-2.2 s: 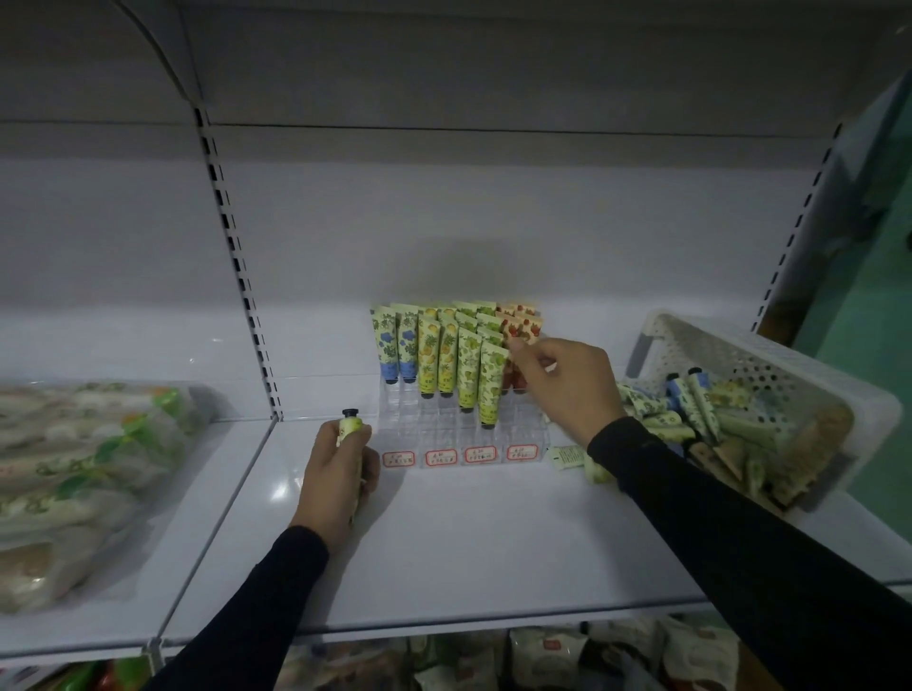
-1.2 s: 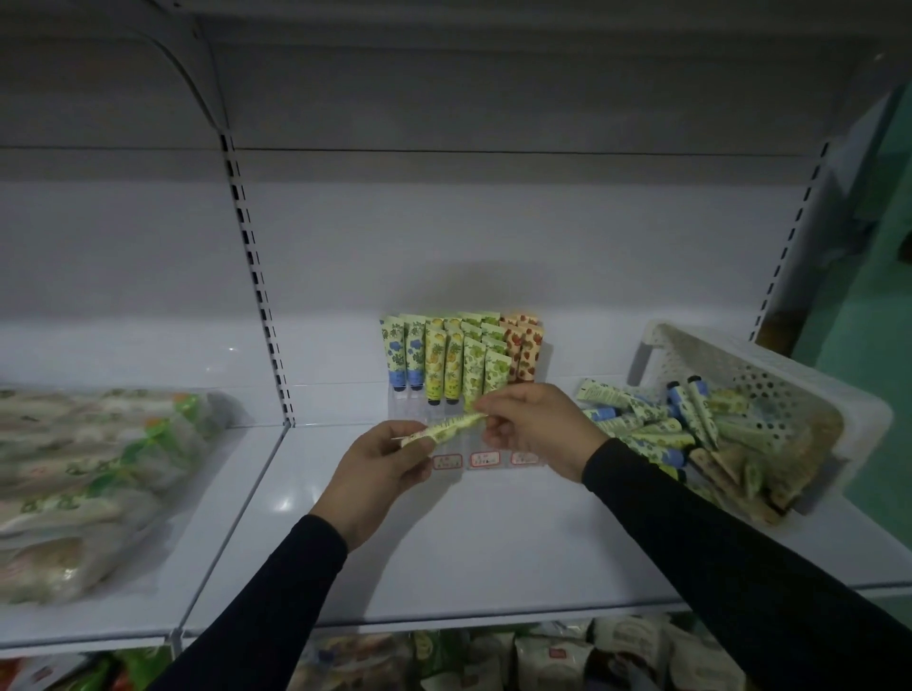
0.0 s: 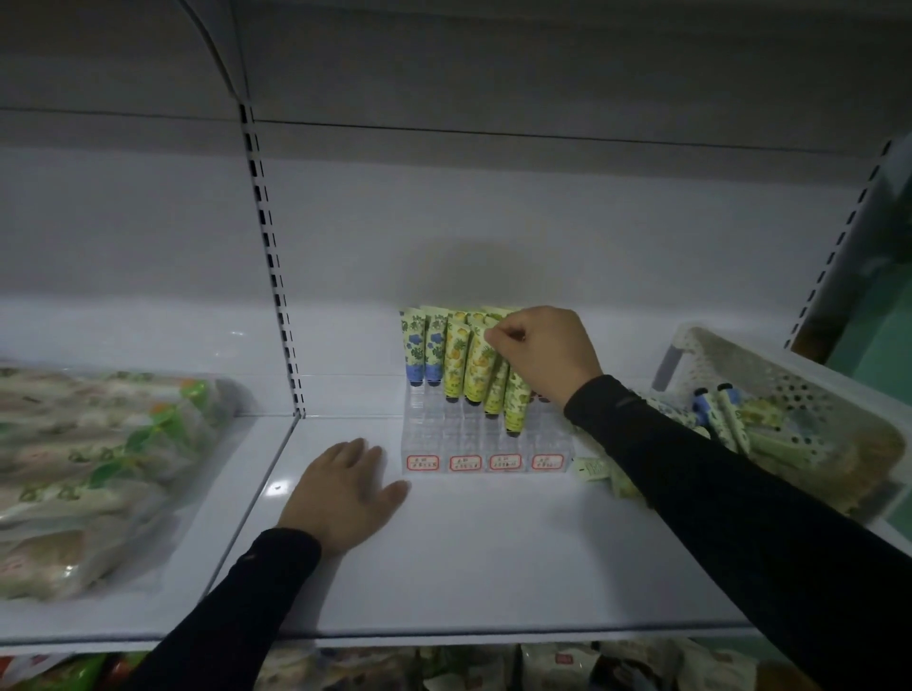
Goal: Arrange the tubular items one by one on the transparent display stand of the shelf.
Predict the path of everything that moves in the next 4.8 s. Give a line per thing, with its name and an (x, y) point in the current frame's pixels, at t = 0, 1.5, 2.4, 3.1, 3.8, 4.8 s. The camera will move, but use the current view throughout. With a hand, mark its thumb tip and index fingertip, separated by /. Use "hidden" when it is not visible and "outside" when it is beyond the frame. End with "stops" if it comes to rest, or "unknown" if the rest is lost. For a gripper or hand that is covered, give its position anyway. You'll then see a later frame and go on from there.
green leaf-patterned hand cream tube: hidden hidden hidden hidden (681, 502) (653, 514)
left hand: (403, 480)/(375, 467) (403, 483)/(377, 469) (403, 480)/(373, 472) (604, 507)/(583, 446) (682, 513)/(667, 445) (621, 532)/(602, 497)
right hand: (490, 325)/(503, 350) (481, 337)/(502, 358) (487, 325)/(497, 340) (679, 470)/(696, 436) (679, 512)/(683, 456) (653, 526)/(636, 493)

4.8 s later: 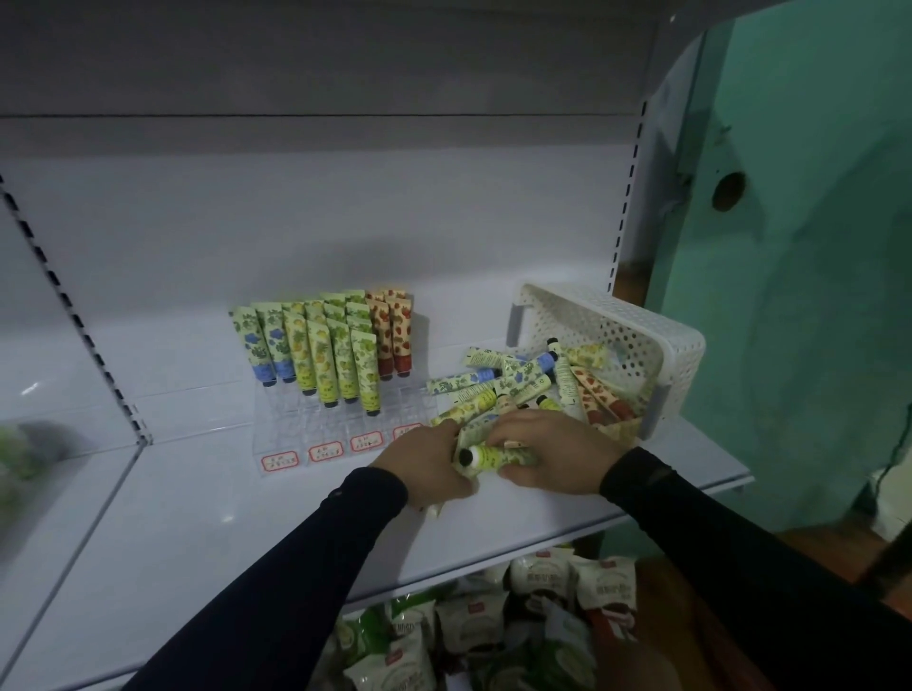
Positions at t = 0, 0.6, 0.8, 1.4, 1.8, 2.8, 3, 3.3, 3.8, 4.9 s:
green leaf-patterned hand cream tube: (499, 457) (489, 430) (476, 407) (425, 413) (372, 365) (343, 374) (344, 374) (345, 375) (347, 375) (338, 376)
yellow floral hand cream tube: hidden (447, 476) (411, 481) (405, 485) (290, 509) (187, 433) (191, 432) (195, 432) (196, 433) (204, 435)
blue floral hand cream tube: (435, 499) (360, 510) hidden hidden hidden (194, 526) hidden hidden hidden (201, 526)
left hand: (475, 480)/(458, 453) (438, 501)/(422, 478) (394, 505)/(402, 481) (396, 495)/(394, 473) (280, 524)/(275, 508) (205, 433)/(198, 426) (209, 434)/(202, 426) (210, 434)/(204, 426) (212, 435)/(206, 427) (222, 435)/(216, 425)
right hand: (498, 467)/(485, 442) (486, 448)/(486, 425) (467, 414)/(463, 396) (424, 397)/(430, 375) (380, 335)/(387, 325) (341, 343)/(352, 352) (343, 340)/(358, 360) (346, 341)/(361, 362) (343, 339)/(363, 361) (319, 352)/(336, 369)

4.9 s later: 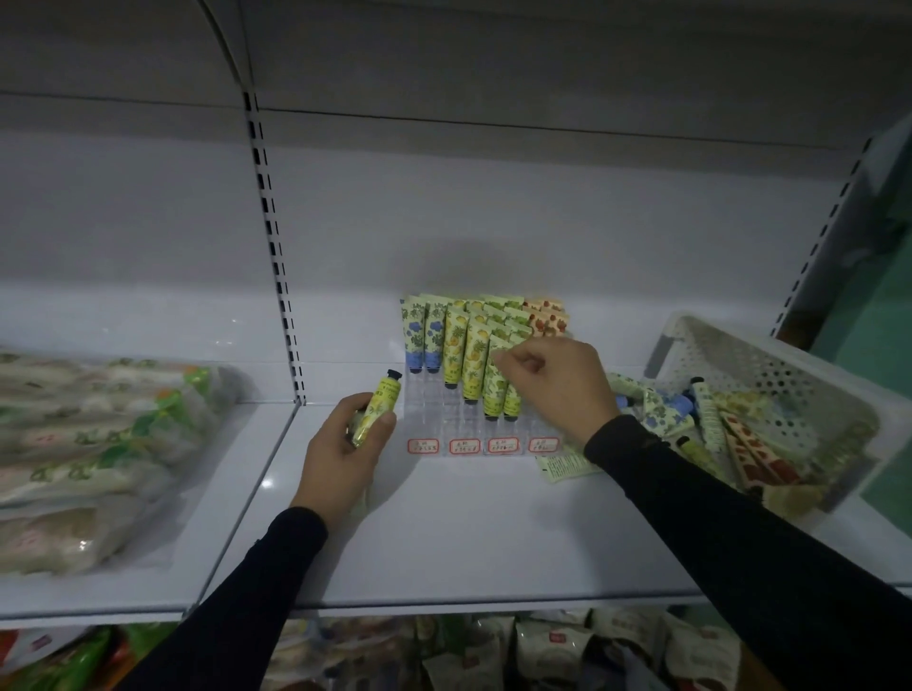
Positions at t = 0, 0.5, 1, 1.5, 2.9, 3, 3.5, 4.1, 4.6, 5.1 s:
yellow floral hand cream tube: (375, 409) (450, 434) (453, 448) (483, 380) (455, 363) stops
blue floral hand cream tube: (363, 492) (399, 508) (398, 501) (352, 466) (358, 459) (358, 459) (360, 459) (358, 459) (377, 456) (449, 407)
left hand: (388, 412)/(386, 402) (458, 450)/(450, 414) (459, 460)/(457, 429) (364, 429)/(374, 407) (369, 435)/(369, 413) (370, 435)/(369, 413) (371, 435)/(371, 414) (371, 433)/(372, 413) (384, 412)/(375, 398) (425, 415)/(421, 413)
right hand: (494, 352)/(502, 370) (481, 406)/(478, 410) (477, 471)/(469, 451) (483, 356)/(502, 366) (459, 325)/(470, 343) (459, 326)/(473, 342) (455, 324)/(472, 335) (453, 321)/(481, 342) (432, 393)/(444, 412) (475, 378)/(472, 389)

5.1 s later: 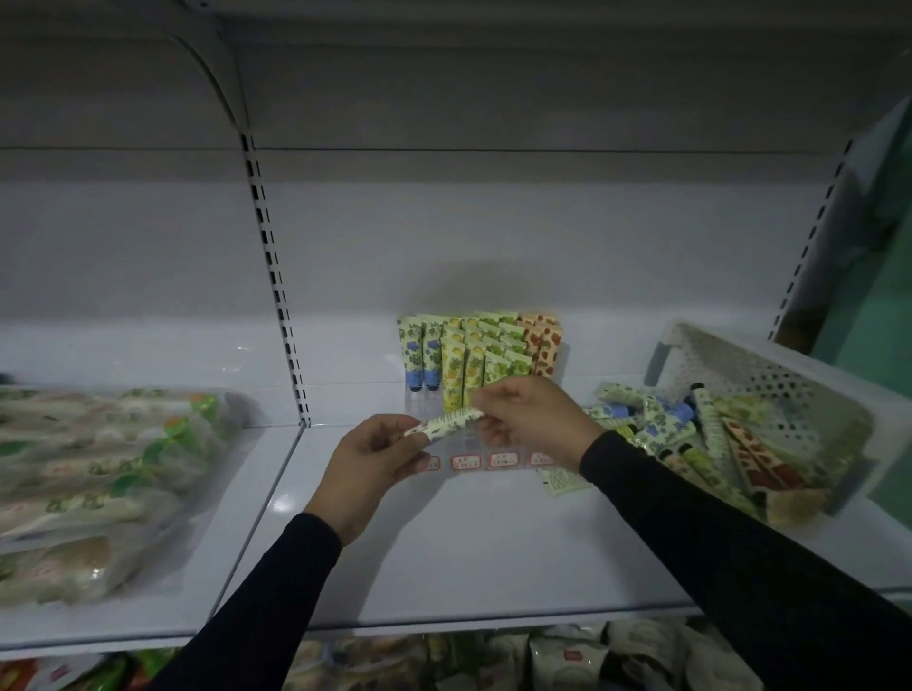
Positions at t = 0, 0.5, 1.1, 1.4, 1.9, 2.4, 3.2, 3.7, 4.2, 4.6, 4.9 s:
blue floral hand cream tube: (445, 425) (455, 416) (426, 337) (430, 356) (431, 365) stops
left hand: (423, 433)/(420, 431) (420, 429)/(439, 451) (389, 484)/(366, 486) (388, 483)/(367, 478) (387, 484)/(365, 475) (386, 483)/(364, 475) (387, 483)/(365, 480) (401, 472)/(381, 446) (590, 486)/(578, 441) (589, 488)/(594, 461) (596, 504)/(586, 470)
right hand: (470, 394)/(469, 405) (478, 378)/(476, 388) (429, 295)/(452, 323) (427, 315)/(446, 336) (428, 325)/(444, 346) (438, 323)/(451, 340) (436, 326)/(457, 344) (500, 323)/(506, 322) (653, 455)/(672, 431) (654, 491)/(663, 475) (648, 489)/(669, 452)

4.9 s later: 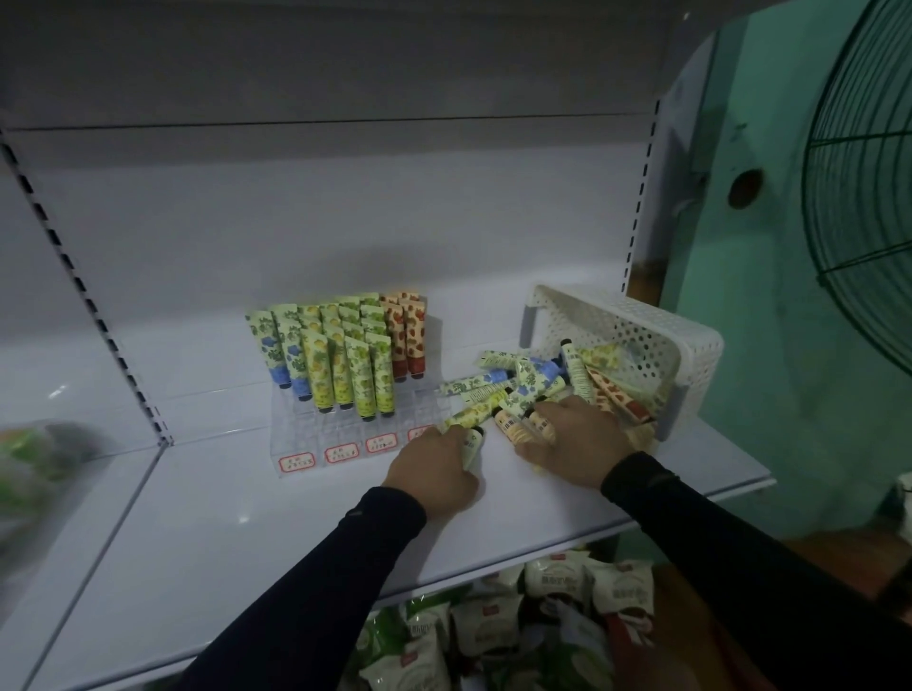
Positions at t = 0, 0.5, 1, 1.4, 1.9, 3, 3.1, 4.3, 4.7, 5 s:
green leaf-patterned hand cream tube: (544, 429) (531, 424) (521, 388) (430, 434) (380, 424) (341, 389) (342, 391) (350, 392) stops
peach and red hand cream tube: hidden hidden (517, 417) (420, 443) (330, 473) (262, 483) stops
blue floral hand cream tube: (470, 447) (463, 438) (447, 425) (386, 438) (302, 456) (240, 476) stops
peach and red hand cream tube: (519, 435) (511, 451) (499, 452) stops
left hand: (471, 470)/(463, 439) (462, 455)/(458, 428) (451, 444)/(451, 428) (414, 416)/(416, 419) (334, 453)/(330, 444) (267, 459)/(259, 467) stops
right hand: (518, 447)/(539, 408) (497, 446)/(525, 414) (503, 401)/(506, 392) (422, 423)/(404, 420) (399, 398)/(391, 404) (381, 346)/(380, 354) (380, 351)/(381, 358) (378, 355)/(398, 375) (376, 355)/(402, 375) (375, 351)/(395, 373)

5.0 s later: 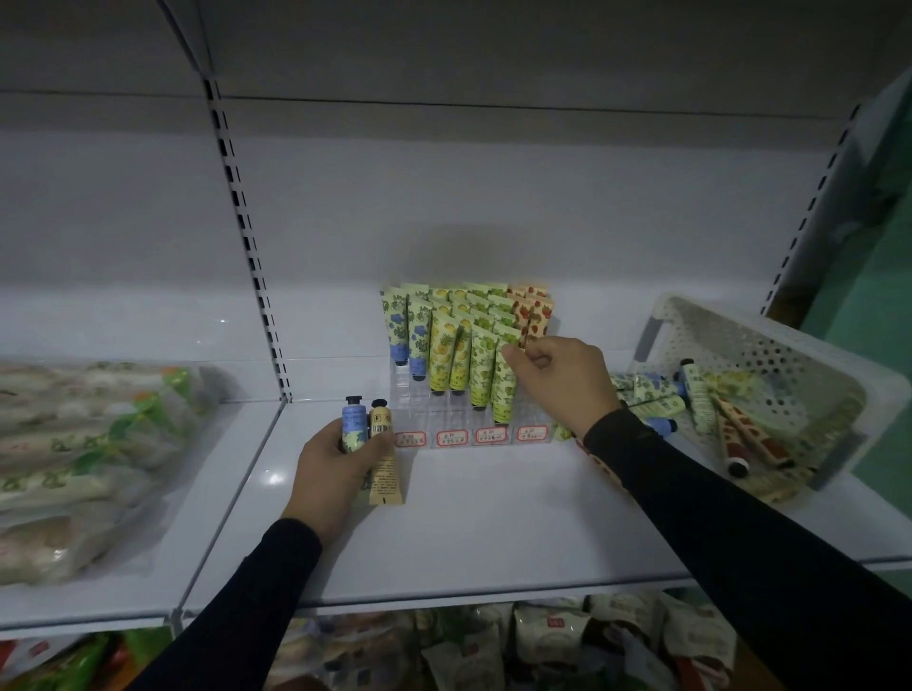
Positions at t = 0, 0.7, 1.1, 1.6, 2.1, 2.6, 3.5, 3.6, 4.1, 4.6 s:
peach and red hand cream tube: (383, 454) (384, 454) (385, 454) (385, 455) (437, 452) (476, 441) (564, 372) (568, 359) (532, 331) (529, 340)
blue floral hand cream tube: (356, 442) (357, 441) (357, 441) (357, 441) (411, 437) (404, 460) (365, 453) stops
left hand: (387, 431)/(388, 433) (387, 432)/(388, 432) (387, 434)/(387, 433) (388, 433)/(387, 432) (457, 428)/(456, 423) (446, 444)/(453, 445) (380, 421)/(382, 439) stops
right hand: (507, 343)/(518, 368) (519, 346)/(519, 358) (516, 349)/(524, 370) (524, 338)/(521, 350) (469, 401)/(466, 376) (504, 404)/(502, 416) (571, 323)/(561, 332) (580, 311)/(569, 320) (540, 301)/(537, 302) (533, 306)/(529, 315)

